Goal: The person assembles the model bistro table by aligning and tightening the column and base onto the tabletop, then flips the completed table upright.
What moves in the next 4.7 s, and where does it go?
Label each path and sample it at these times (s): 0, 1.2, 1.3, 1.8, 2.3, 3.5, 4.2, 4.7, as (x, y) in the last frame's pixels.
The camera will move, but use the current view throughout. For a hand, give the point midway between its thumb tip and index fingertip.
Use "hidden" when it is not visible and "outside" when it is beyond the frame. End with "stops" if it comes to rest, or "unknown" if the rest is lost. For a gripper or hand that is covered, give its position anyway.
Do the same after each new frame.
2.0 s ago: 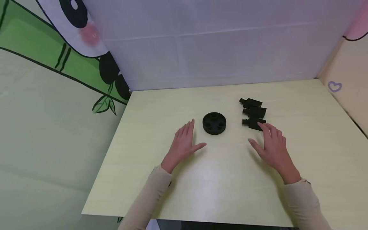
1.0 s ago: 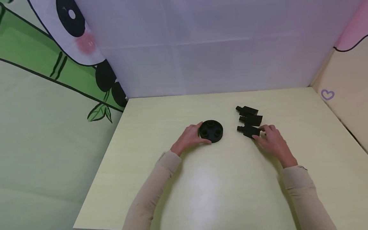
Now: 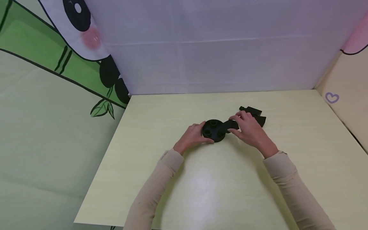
black rectangular table leg with threaded tip: (229, 126) (223, 126) (223, 126) (221, 125) (220, 125) (220, 122) (224, 121) (225, 122)
right hand: (225, 125) (220, 127) (220, 127) (216, 125) (214, 123) (214, 120) (220, 120) (219, 119)

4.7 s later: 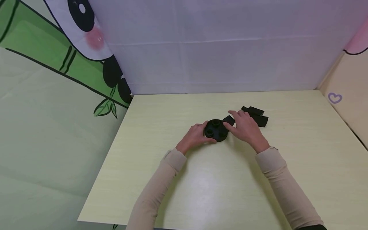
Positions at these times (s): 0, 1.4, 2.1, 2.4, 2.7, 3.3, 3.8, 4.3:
black rectangular table leg with threaded tip: (228, 122) (229, 126) (228, 128) (227, 129) (226, 128) (225, 128) stops
right hand: (222, 119) (225, 126) (223, 126) (222, 127) stops

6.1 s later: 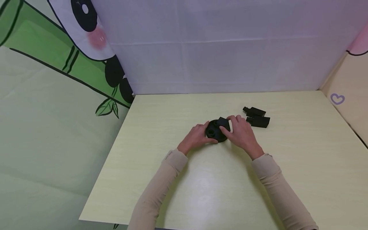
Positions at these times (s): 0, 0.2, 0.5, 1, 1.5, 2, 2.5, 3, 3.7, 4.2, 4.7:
black rectangular table leg with threaded tip: (223, 124) (224, 123) (224, 123) (225, 123) (227, 123) (228, 124) (229, 125) (229, 126) (229, 127) (229, 127) (231, 123)
right hand: (219, 124) (220, 124) (220, 125) (219, 122) (224, 121) (224, 123) (223, 124) (225, 126) (225, 127) (225, 126) (228, 122)

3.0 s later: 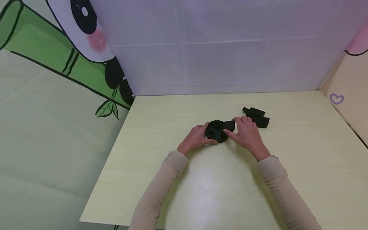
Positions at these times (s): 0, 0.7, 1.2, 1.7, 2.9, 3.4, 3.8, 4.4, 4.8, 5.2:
black rectangular table leg with threaded tip: (259, 122) (259, 122) (259, 122) (259, 122) (254, 118) (233, 106) (225, 112) (220, 111) stops
right hand: (224, 126) (224, 128) (224, 127) (227, 122) (253, 120) (230, 106) (221, 110) (215, 109) stops

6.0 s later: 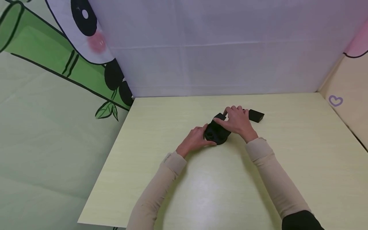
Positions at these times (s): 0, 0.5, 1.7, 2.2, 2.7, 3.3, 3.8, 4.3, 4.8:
right hand: (216, 118) (212, 118) (207, 118) (207, 117) (208, 116) (211, 116) (211, 113) (215, 114) (214, 114)

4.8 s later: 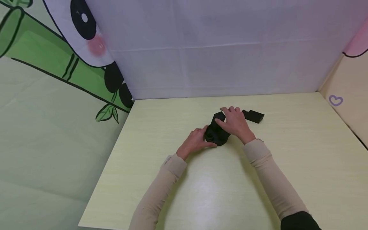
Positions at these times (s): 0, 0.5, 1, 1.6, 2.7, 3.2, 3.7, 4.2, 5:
right hand: (214, 115) (215, 118) (215, 120) (212, 121) (211, 123) (210, 122) (207, 119) stops

